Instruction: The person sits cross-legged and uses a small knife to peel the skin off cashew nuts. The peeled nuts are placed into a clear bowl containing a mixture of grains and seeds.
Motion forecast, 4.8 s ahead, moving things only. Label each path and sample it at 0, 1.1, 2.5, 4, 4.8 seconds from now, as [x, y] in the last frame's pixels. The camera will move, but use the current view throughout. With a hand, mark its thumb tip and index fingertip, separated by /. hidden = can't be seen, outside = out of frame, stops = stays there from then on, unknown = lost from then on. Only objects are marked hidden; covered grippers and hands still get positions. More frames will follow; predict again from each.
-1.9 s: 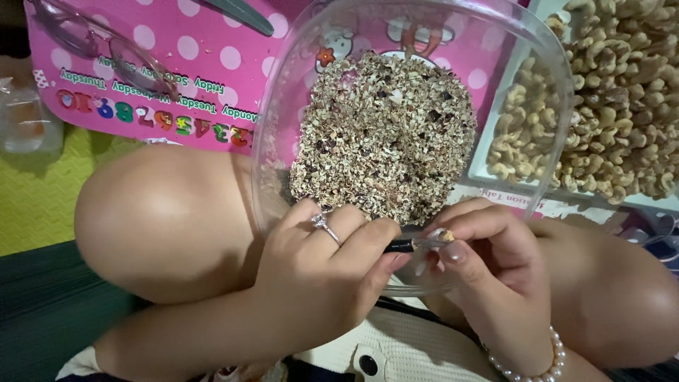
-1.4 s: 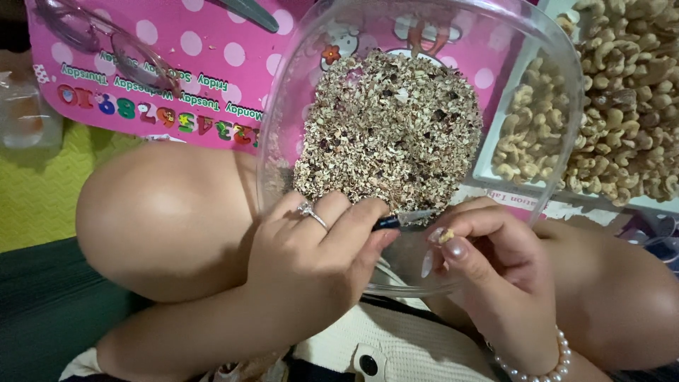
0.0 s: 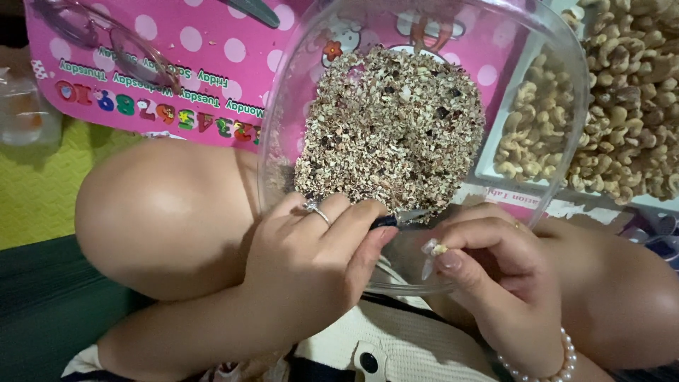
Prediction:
small black-handled knife: [388, 220] [370, 238] [402, 238] [399, 229] [327, 210]
small cashew piece: [438, 249] [416, 241] [440, 229] [434, 228] hidden
left hand: [392, 234]/[385, 215] [408, 245]/[406, 250] [405, 245]/[383, 222] [396, 229]/[373, 215] [357, 216]/[351, 203]
right hand: [446, 251]/[437, 248] [428, 243]/[426, 241] [446, 242]/[442, 239] [437, 244]/[433, 239] [466, 116]/[461, 131]

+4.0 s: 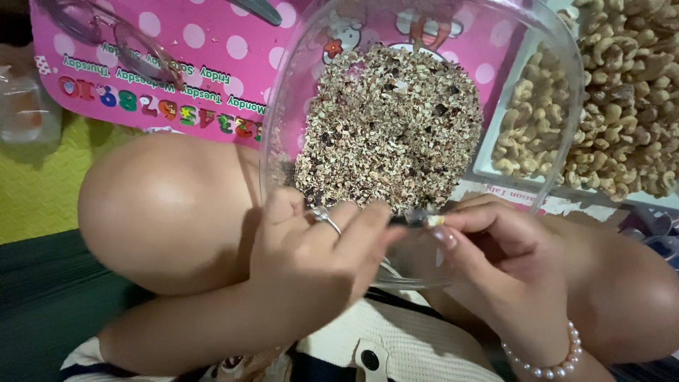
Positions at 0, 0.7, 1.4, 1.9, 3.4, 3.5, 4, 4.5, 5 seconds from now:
small black-handled knife: [401, 220] [330, 200] [339, 202] [346, 202] [384, 230] [411, 257] [433, 262] [427, 266] [427, 258]
curved cashew nut: hidden hidden hidden hidden [507, 266] [483, 265] [464, 255] [462, 261] [462, 262]
left hand: [398, 220]/[376, 206] [361, 205]/[354, 195] [366, 216]/[382, 193] [377, 218]/[391, 191] [385, 244]/[400, 223] [401, 262]/[416, 244] [420, 256]/[424, 247] [416, 255]/[416, 254] [392, 240]/[418, 246]
right hand: [438, 236]/[434, 231] [467, 108]/[461, 124] unknown

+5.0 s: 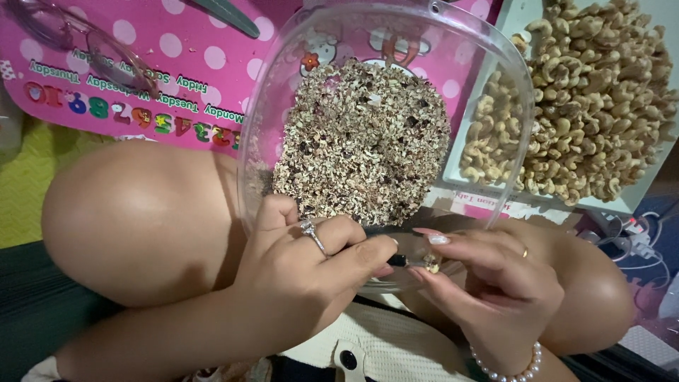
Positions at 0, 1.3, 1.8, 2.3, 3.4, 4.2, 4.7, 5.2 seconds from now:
small black-handled knife: [398, 260] [391, 247] [389, 253] stops
left hand: [365, 243]/[390, 248] [382, 233]/[381, 231] [379, 244]/[376, 239] [382, 244]/[374, 237] [382, 250]/[380, 234] [379, 247]/[373, 236] [383, 253]/[377, 238] [382, 247]/[375, 237]
right hand: [414, 264]/[441, 243] [416, 263]/[435, 237] [416, 266]/[433, 239] [411, 264]/[427, 241] [420, 273]/[450, 248] [417, 279]/[438, 251] [418, 276]/[439, 250] [421, 275]/[442, 245]

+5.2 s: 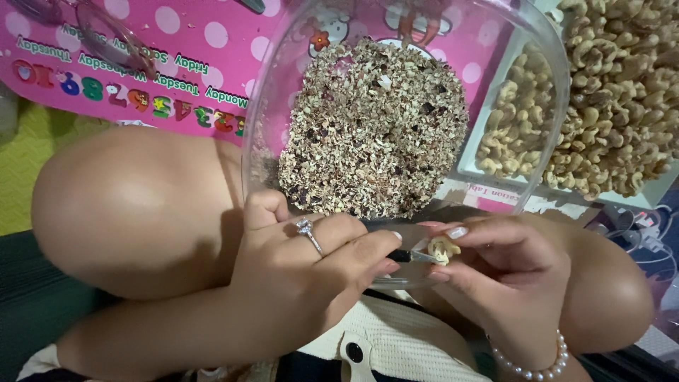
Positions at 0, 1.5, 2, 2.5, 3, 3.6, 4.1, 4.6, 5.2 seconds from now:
small black-handled knife: [401, 256] [402, 257] [398, 250] [397, 251] [399, 248] [395, 248] [396, 244] [380, 233] [404, 260]
curved cashew nut: [442, 250] [444, 258] [444, 259] [443, 259] [440, 256] [442, 253] [443, 251] [449, 237] [436, 252]
left hand: [396, 248]/[388, 237] [406, 256]/[391, 241] [399, 249]/[389, 231] [396, 248]/[385, 235] [400, 247]/[388, 232] [397, 244]/[386, 232] [393, 241]/[385, 229] [371, 238]/[384, 222] [396, 259]/[401, 244]
right hand: [434, 275]/[458, 245] [439, 282]/[455, 248] [444, 279]/[450, 243] [441, 276]/[448, 240] [441, 275]/[447, 239] [445, 271]/[443, 237] [452, 269]/[446, 234] [434, 248]/[458, 224] [423, 273]/[445, 239]

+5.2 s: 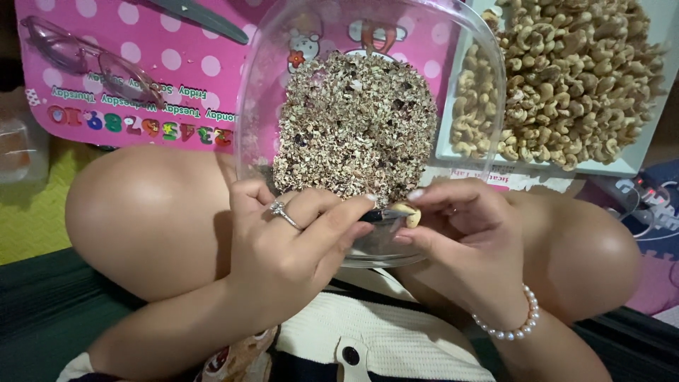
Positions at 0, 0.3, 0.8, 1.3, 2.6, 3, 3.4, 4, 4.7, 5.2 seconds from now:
small black-handled knife: [373, 215] [375, 213] [372, 209] [374, 211] [372, 216] [378, 219] [369, 211] [345, 200] [280, 187] [279, 177]
curved cashew nut: [408, 214] [411, 211] [407, 211] [413, 212] [411, 211] [414, 213] [412, 214] [396, 201] hidden hidden
left hand: [368, 216]/[369, 201] [369, 214]/[367, 202] [366, 205]/[366, 195] [368, 206]/[367, 199] [365, 218]/[369, 203] [371, 217]/[373, 206] [363, 212]/[363, 198] [338, 206]/[346, 187] [289, 195]/[306, 183] [282, 177]/[300, 166]
right hand: [401, 235]/[414, 201] [410, 226]/[437, 201] [409, 226]/[460, 222] [414, 225]/[462, 218] [411, 227]/[423, 208] [407, 234]/[436, 222] [404, 236]/[433, 226] [395, 214]/[402, 199] [358, 142]/[366, 140] outside

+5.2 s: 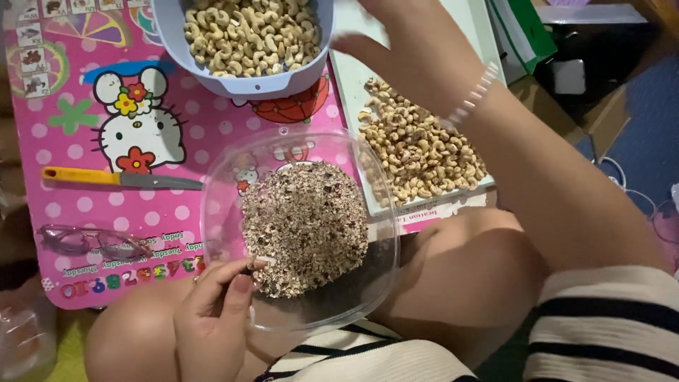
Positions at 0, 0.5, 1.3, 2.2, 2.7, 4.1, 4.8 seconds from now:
small black-handled knife: [242, 276] [251, 276] [284, 294] [310, 288] [307, 288] [301, 278] [296, 272]
curved cashew nut: hidden hidden [348, 267] [336, 272] [332, 274] [333, 266] [335, 266]
left hand: [244, 274]/[257, 262] [261, 273]/[271, 260] [284, 298]/[293, 281] [303, 291]/[303, 284] [301, 291]/[300, 283] [295, 280]/[296, 275] [296, 274]/[290, 268]
right hand: [332, 51]/[339, 20] [427, 151]/[419, 137] [353, 275]/[334, 250] [340, 286]/[332, 264] [337, 293]/[329, 265] [336, 277]/[331, 252] [335, 281]/[332, 252]

